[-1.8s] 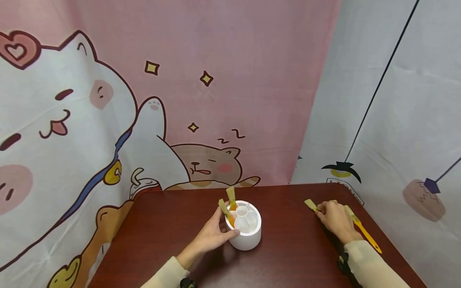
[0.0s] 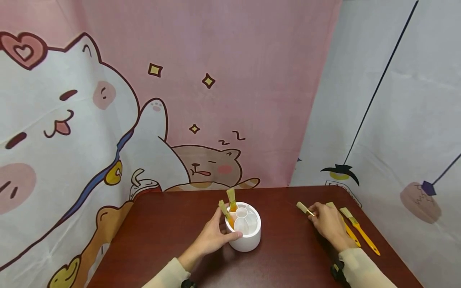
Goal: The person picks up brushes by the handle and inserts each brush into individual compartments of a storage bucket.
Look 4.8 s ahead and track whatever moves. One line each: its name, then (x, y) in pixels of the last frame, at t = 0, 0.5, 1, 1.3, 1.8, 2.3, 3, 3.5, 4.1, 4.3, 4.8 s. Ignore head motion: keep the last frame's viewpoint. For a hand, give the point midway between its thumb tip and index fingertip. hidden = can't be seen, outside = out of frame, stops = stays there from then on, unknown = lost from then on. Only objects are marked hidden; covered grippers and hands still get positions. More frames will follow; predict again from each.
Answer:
yellow-handled paintbrush: (313, 215) (304, 214) (294, 213) (288, 213) (278, 215) (270, 215) (255, 216) (247, 218) (245, 217) (243, 218) (240, 221)
right hand: (316, 215) (306, 213) (296, 211) (290, 211) (280, 215) (273, 215) (257, 217) (251, 215) (247, 216) (247, 218) (244, 223)

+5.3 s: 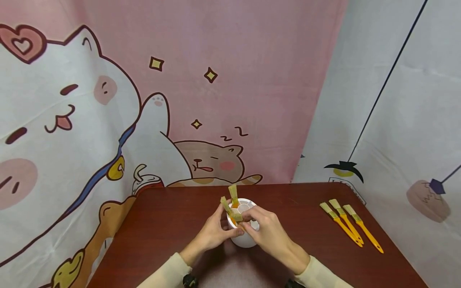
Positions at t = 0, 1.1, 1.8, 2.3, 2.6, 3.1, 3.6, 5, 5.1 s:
right hand: (246, 223) (245, 227) (253, 222) (273, 218) (286, 214) (308, 208) (323, 207) (337, 212) (337, 212)

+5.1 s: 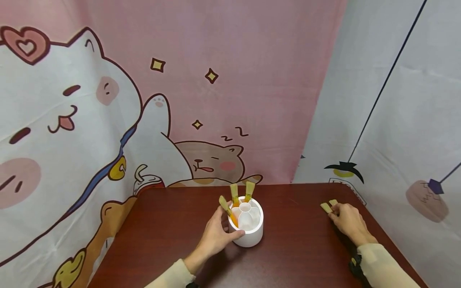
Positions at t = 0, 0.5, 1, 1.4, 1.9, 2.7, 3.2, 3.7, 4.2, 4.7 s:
yellow-handled paintbrush: (333, 216) (332, 215) (329, 214) (330, 215) (326, 215) (312, 214) (310, 213) (302, 214) (293, 216) (280, 221)
right hand: (337, 212) (336, 213) (333, 215) (333, 215) (329, 213) (314, 214) (311, 213) (304, 215) (294, 216) (281, 220)

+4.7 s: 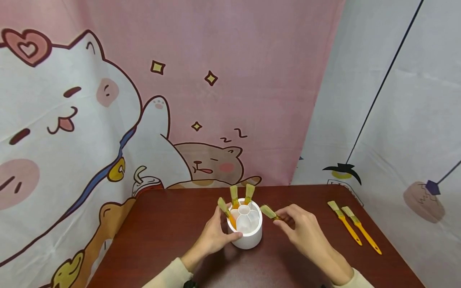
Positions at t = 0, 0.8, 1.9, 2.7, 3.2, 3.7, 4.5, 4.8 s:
yellow-handled paintbrush: (279, 219) (264, 217) (249, 214) (242, 215) (240, 218) (240, 223) (236, 227) (235, 228)
right hand: (280, 221) (266, 221) (251, 215) (244, 217) (243, 220) (246, 224) (243, 231) (241, 231)

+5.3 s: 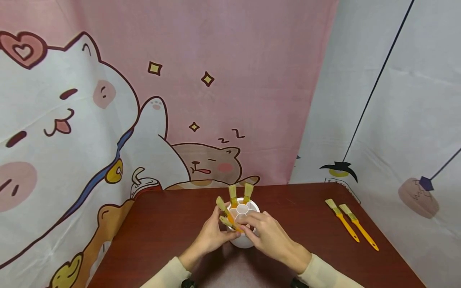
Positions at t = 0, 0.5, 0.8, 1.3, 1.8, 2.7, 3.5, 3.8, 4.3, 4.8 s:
yellow-handled paintbrush: (341, 218) (341, 218) (341, 218) (341, 218) (341, 218) (336, 212) (338, 213) (334, 214) (328, 214) (322, 210)
right hand: (243, 228) (257, 220) (266, 218) (283, 211) (303, 205) (335, 207) (343, 212) (338, 214) (331, 213) (323, 207)

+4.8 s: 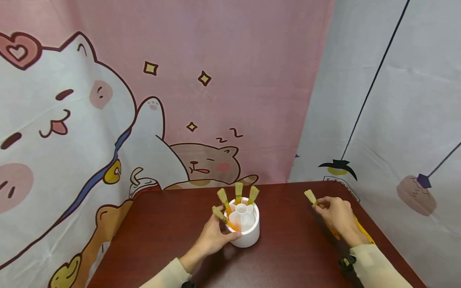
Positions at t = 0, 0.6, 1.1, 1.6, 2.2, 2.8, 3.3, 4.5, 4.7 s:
yellow-handled paintbrush: (321, 209) (306, 207) (294, 206) (282, 206) (267, 209) (253, 215) (247, 219) (244, 226) (241, 228)
right hand: (321, 206) (308, 202) (296, 202) (287, 206) (273, 210) (261, 218) (255, 220) (252, 231) (252, 232)

